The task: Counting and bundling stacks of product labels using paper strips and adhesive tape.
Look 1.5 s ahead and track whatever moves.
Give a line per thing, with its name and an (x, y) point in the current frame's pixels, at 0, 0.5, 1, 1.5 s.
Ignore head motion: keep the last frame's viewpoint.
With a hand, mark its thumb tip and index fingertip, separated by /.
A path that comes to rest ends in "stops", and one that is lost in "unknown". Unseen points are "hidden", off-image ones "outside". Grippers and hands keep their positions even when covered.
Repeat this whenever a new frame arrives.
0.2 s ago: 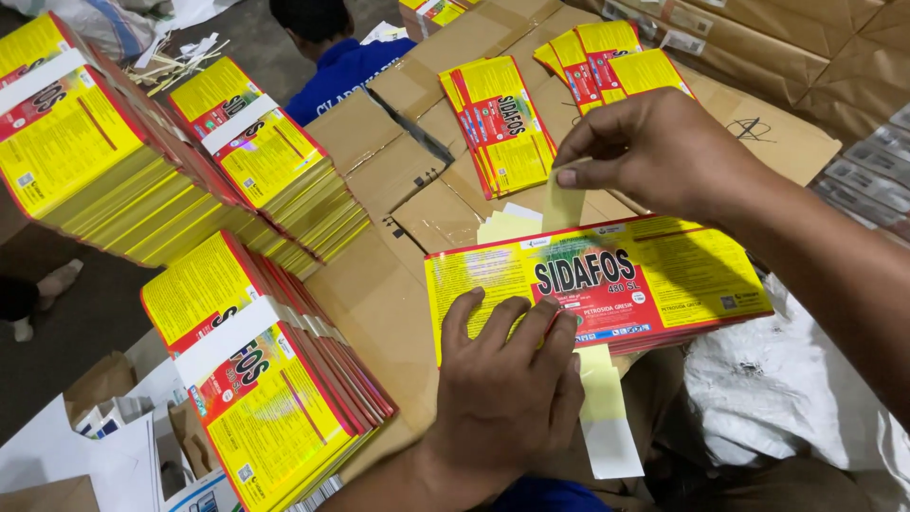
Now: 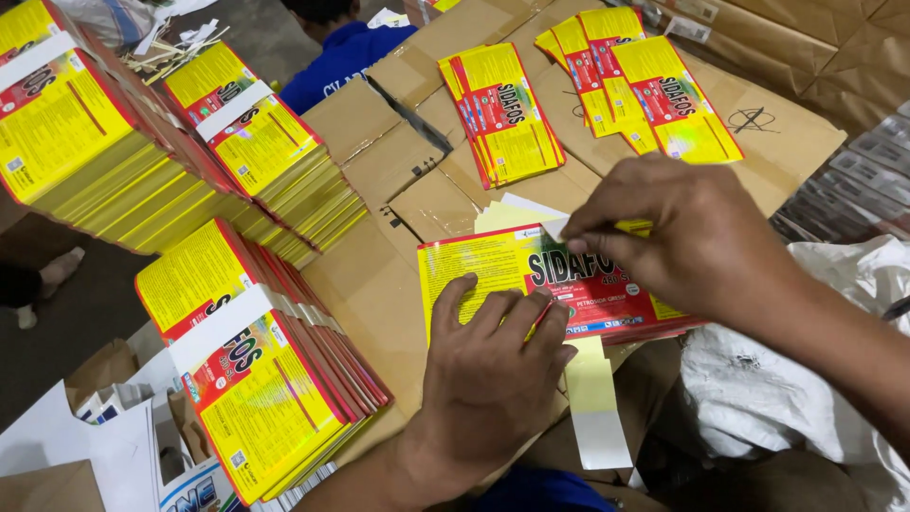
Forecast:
white and pale yellow paper strip: (556, 230) (563, 248) (562, 247) (578, 255)
left hand: (568, 355)/(562, 310) (559, 350)/(555, 299) (554, 352)/(552, 279) (565, 350)/(569, 297)
right hand: (586, 247)/(576, 229) (592, 301)/(573, 281) (599, 314)/(576, 285) (588, 232)/(574, 199)

